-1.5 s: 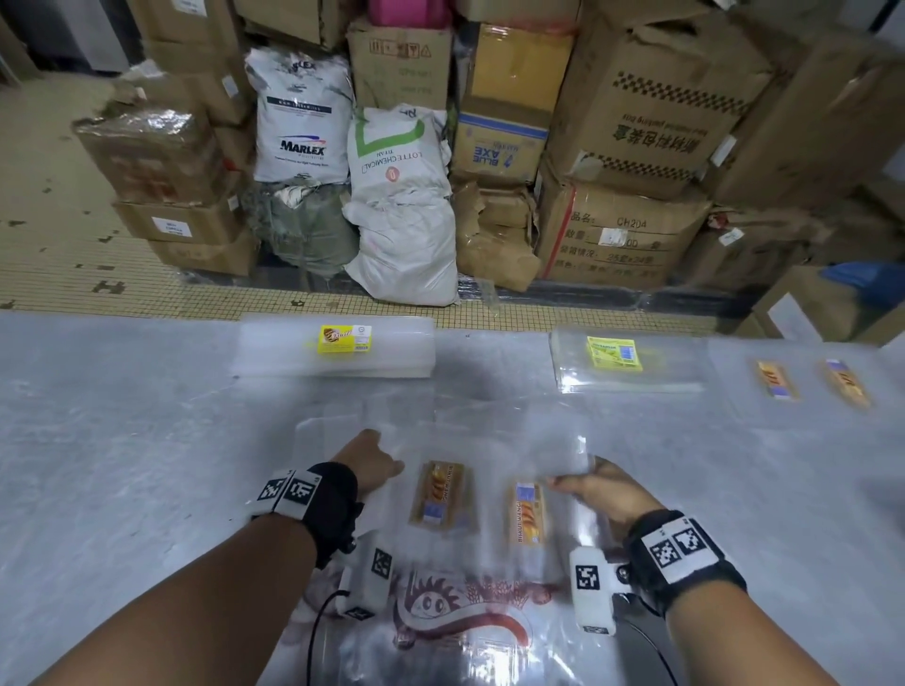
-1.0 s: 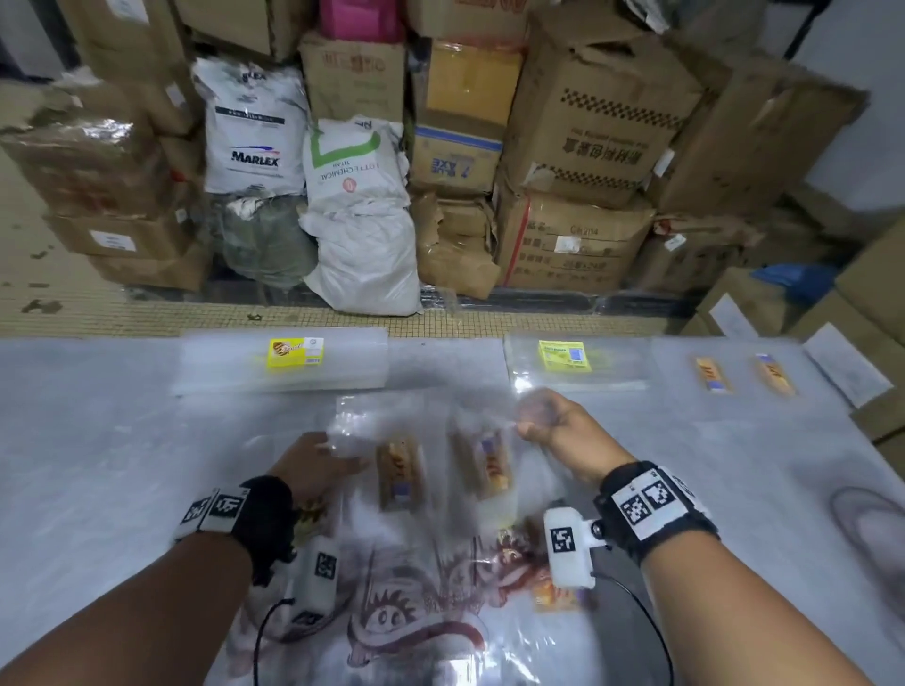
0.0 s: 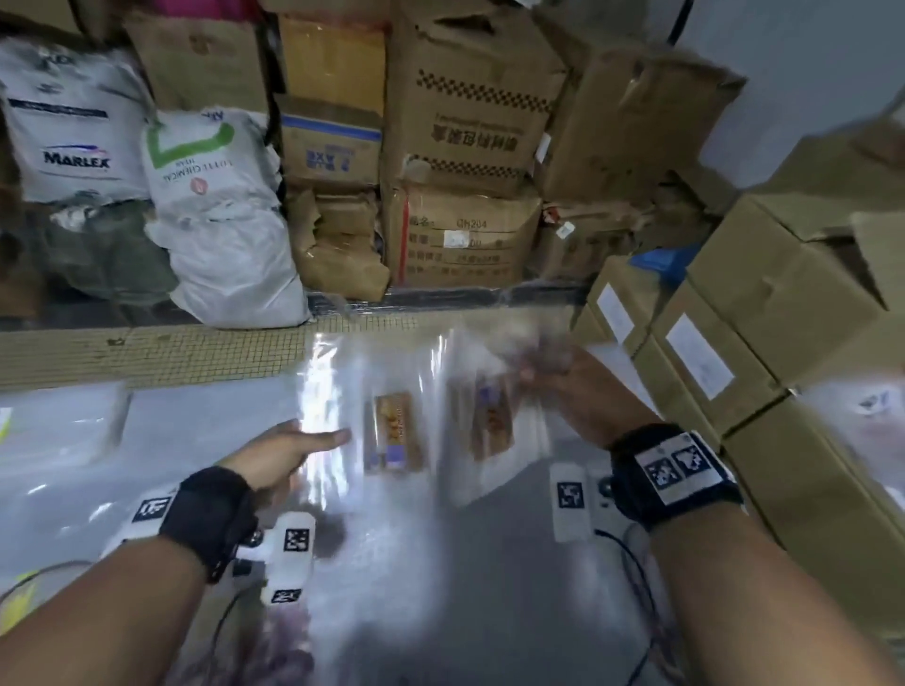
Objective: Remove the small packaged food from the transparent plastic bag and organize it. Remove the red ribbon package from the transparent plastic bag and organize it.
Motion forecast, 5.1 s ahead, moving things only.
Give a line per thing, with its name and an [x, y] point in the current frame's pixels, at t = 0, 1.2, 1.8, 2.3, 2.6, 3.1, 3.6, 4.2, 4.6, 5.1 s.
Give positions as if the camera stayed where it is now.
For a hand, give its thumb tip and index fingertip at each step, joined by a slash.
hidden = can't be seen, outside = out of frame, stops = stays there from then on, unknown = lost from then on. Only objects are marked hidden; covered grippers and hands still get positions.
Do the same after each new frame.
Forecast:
clear bags with orange labels: [431, 421] [550, 402] [532, 408] stops
clear bags with red ribbon print: [262, 644] [262, 644] [262, 644] [262, 644] [262, 644] [251, 590] [250, 571] [196, 572] [174, 619] [158, 629]
left hand: [359, 429]/[340, 429] [481, 393]/[460, 398] [351, 403]/[340, 408] [16, 620]/[12, 602] outside [64, 660]/[57, 651] outside/[34, 635] outside outside outside
right hand: [518, 378]/[512, 354] [612, 369]/[628, 368] [466, 362]/[473, 348] [244, 603]/[303, 557] [249, 627]/[322, 582] [255, 603]/[264, 586] [48, 553]/[14, 528] outside [28, 623]/[94, 550] outside/[6, 592]

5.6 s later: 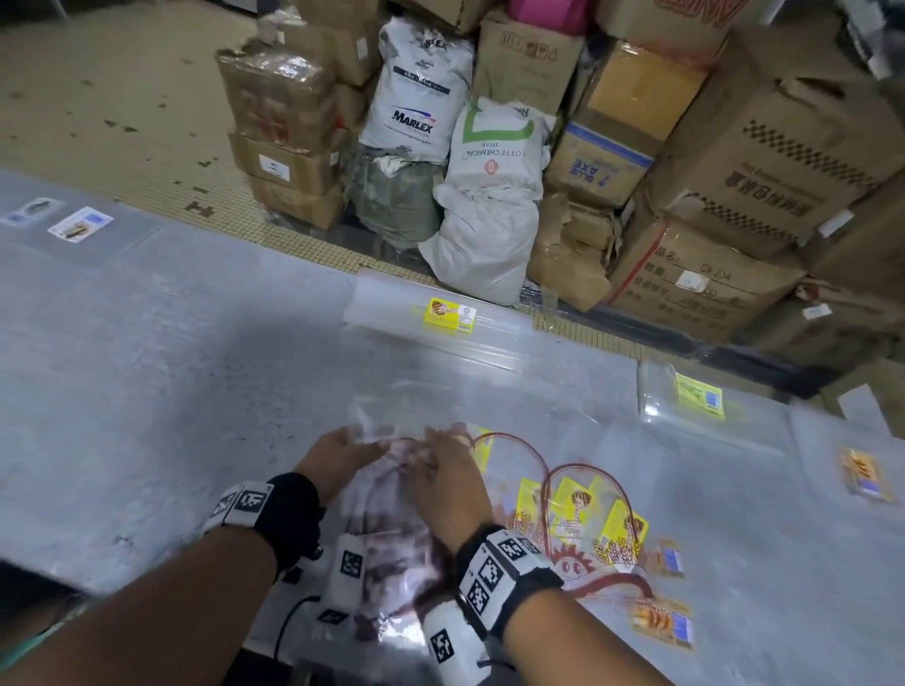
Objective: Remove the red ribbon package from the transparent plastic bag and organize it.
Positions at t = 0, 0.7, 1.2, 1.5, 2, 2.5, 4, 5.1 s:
clear bags with red ribbon print: [389, 523] [342, 510] [350, 500] [346, 512] [315, 501] [344, 513] [352, 506] [390, 477]
left hand: [393, 436]/[385, 434] [277, 418]/[275, 420] [337, 413]/[343, 419] [332, 399]/[346, 431] [285, 437]/[273, 441] [329, 439]/[332, 438] [317, 435]/[308, 443] [377, 417]/[368, 415]
right hand: [418, 457]/[423, 433] [457, 441]/[448, 427] [402, 437]/[394, 419] [382, 450]/[395, 438] [460, 463]/[458, 443] [389, 438]/[382, 426] [467, 470]/[458, 451] [551, 474]/[583, 454]

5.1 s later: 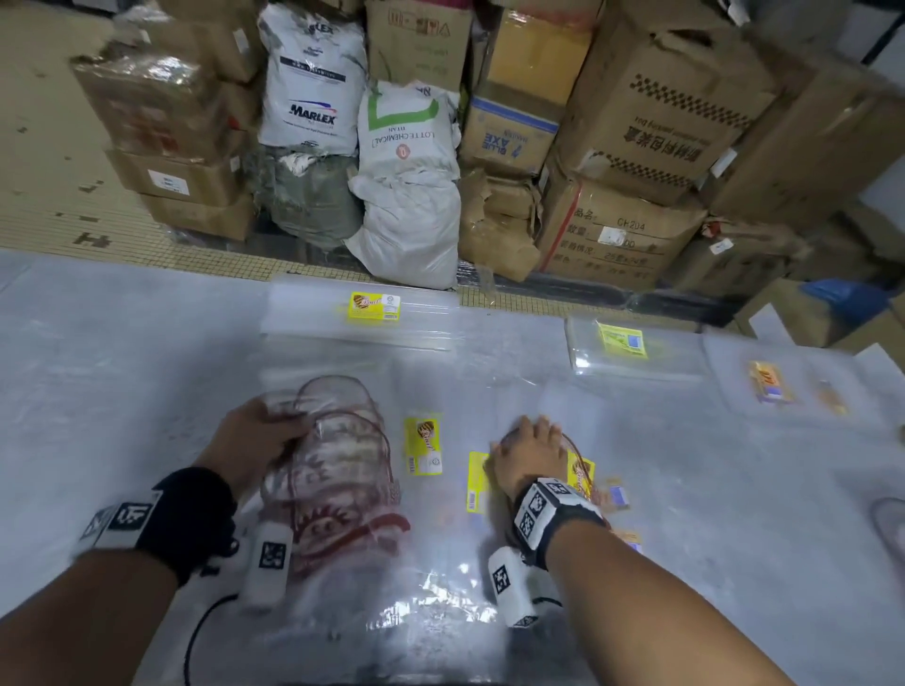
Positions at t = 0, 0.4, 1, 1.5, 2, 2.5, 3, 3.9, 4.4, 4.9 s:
clear bags with red ribbon print: [337, 481] [392, 447] [414, 472] [450, 418] [490, 455] [514, 473] [533, 482] [624, 429] [756, 459] outside
left hand: [309, 423]/[300, 423] [374, 384]/[378, 370] [441, 376]/[431, 397] [445, 345]/[456, 346] [451, 377]/[462, 378] [482, 429]/[479, 411] [496, 466]/[476, 414] [594, 425]/[568, 425] [701, 467]/[689, 443] [902, 566]/[878, 551]
right hand: [496, 442]/[525, 417] [527, 414]/[519, 400] [426, 409]/[422, 395] [500, 354]/[495, 376] [530, 398]/[521, 400] [555, 432]/[542, 429] [575, 476]/[575, 458] [654, 418]/[646, 413] [808, 460]/[801, 440] outside/[902, 484]

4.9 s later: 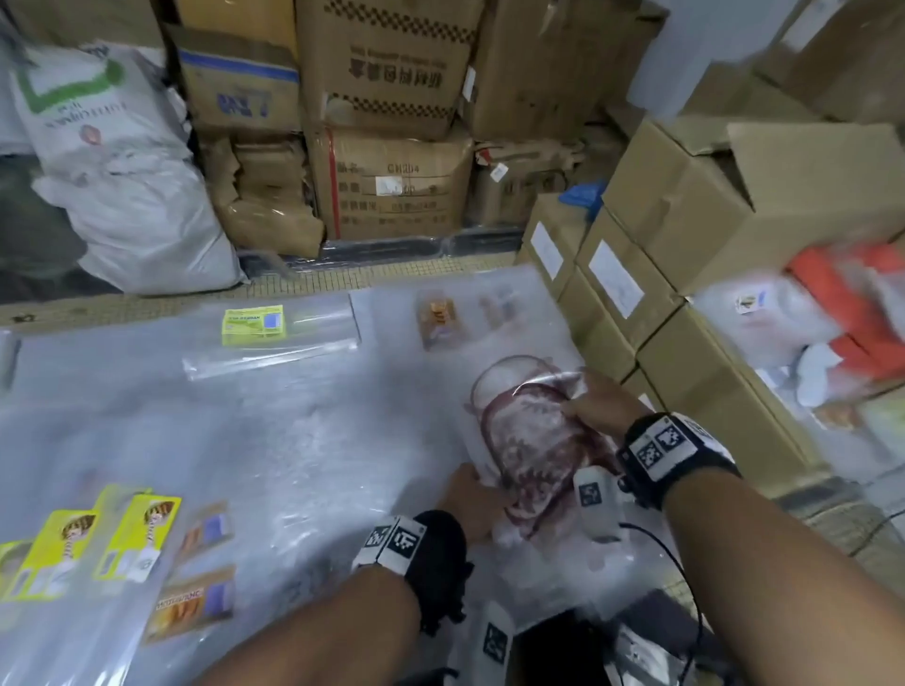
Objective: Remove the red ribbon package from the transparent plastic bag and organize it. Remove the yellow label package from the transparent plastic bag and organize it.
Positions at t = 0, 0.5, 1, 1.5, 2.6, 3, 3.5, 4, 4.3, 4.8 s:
clear bags with red ribbon print: [534, 450] [570, 463] [575, 469] [577, 486] [560, 473] stops
bunch of long clear bags with yellow labels: [85, 549] [85, 549] [85, 549] [85, 549] [85, 549] [85, 549] [85, 549] [144, 536] [128, 529] [21, 566]
left hand: [519, 492]/[500, 484] [542, 490]/[529, 499] [522, 395]/[521, 352] [542, 408]/[537, 368] [479, 363]/[477, 350] [276, 406]/[273, 389] outside [63, 569]/[48, 541] [64, 547]/[45, 524] outside
right hand: [564, 417]/[549, 395] [586, 430]/[614, 408] [624, 463]/[671, 469] [655, 508]/[680, 536] [563, 382]/[578, 363] [348, 388]/[366, 360] [181, 484]/[216, 465] [140, 523]/[193, 511] [163, 486]/[160, 484] [78, 519]/[143, 532]

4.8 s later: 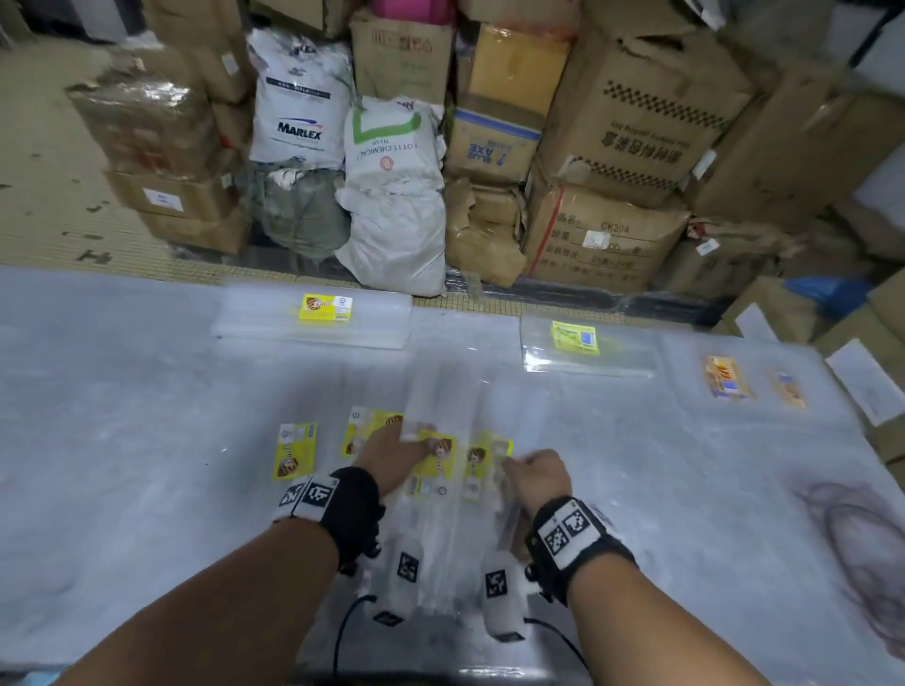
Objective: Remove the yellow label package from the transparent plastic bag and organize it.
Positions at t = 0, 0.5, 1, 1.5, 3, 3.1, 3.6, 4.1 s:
bunch of long clear bags with yellow labels: [438, 467] [396, 464] [415, 466] [385, 463] [316, 459] [317, 459] [295, 476] [257, 481]
left hand: [438, 440]/[436, 432] [399, 439]/[403, 427] [418, 438]/[419, 442] [394, 436]/[380, 432] [316, 439]/[318, 427] [317, 437]/[318, 421] [290, 444]/[287, 435] [253, 453]/[245, 441]
right hand: [492, 446]/[509, 473] [489, 469]/[516, 480] [485, 462]/[493, 457] [480, 469]/[516, 472] [477, 438]/[485, 430] [455, 410]/[468, 403] [375, 429]/[387, 435] [403, 434]/[403, 422]

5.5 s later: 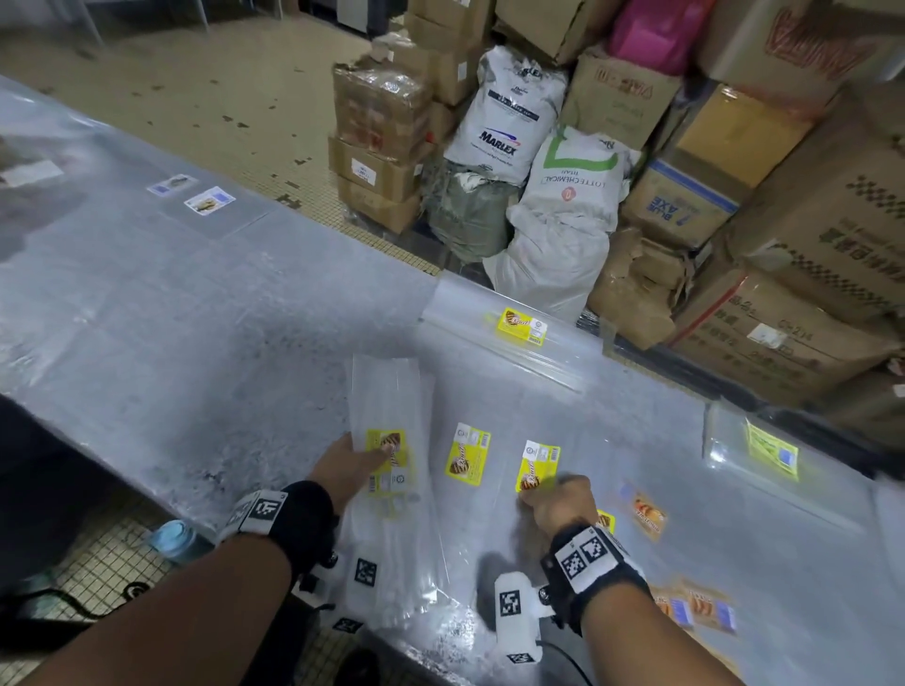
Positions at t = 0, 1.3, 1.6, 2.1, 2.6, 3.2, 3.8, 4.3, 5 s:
bunch of long clear bags with yellow labels: [389, 467] [351, 452] [368, 450] [415, 444] [440, 450] [482, 466] [521, 483] [548, 474] [606, 433]
left hand: [391, 451]/[391, 446] [350, 441]/[348, 433] [369, 436]/[366, 428] [397, 428]/[413, 423] [437, 438]/[440, 432] [484, 453]/[481, 446] [498, 463]/[502, 452] [559, 434]/[560, 439] [595, 443]/[578, 405]
right hand: [519, 500]/[548, 493] [466, 476]/[498, 464] [421, 423]/[464, 404] [419, 442]/[461, 422] [549, 471]/[579, 471] [627, 515]/[622, 506] [575, 446]/[589, 435] [581, 442]/[599, 446] [623, 442]/[640, 419]

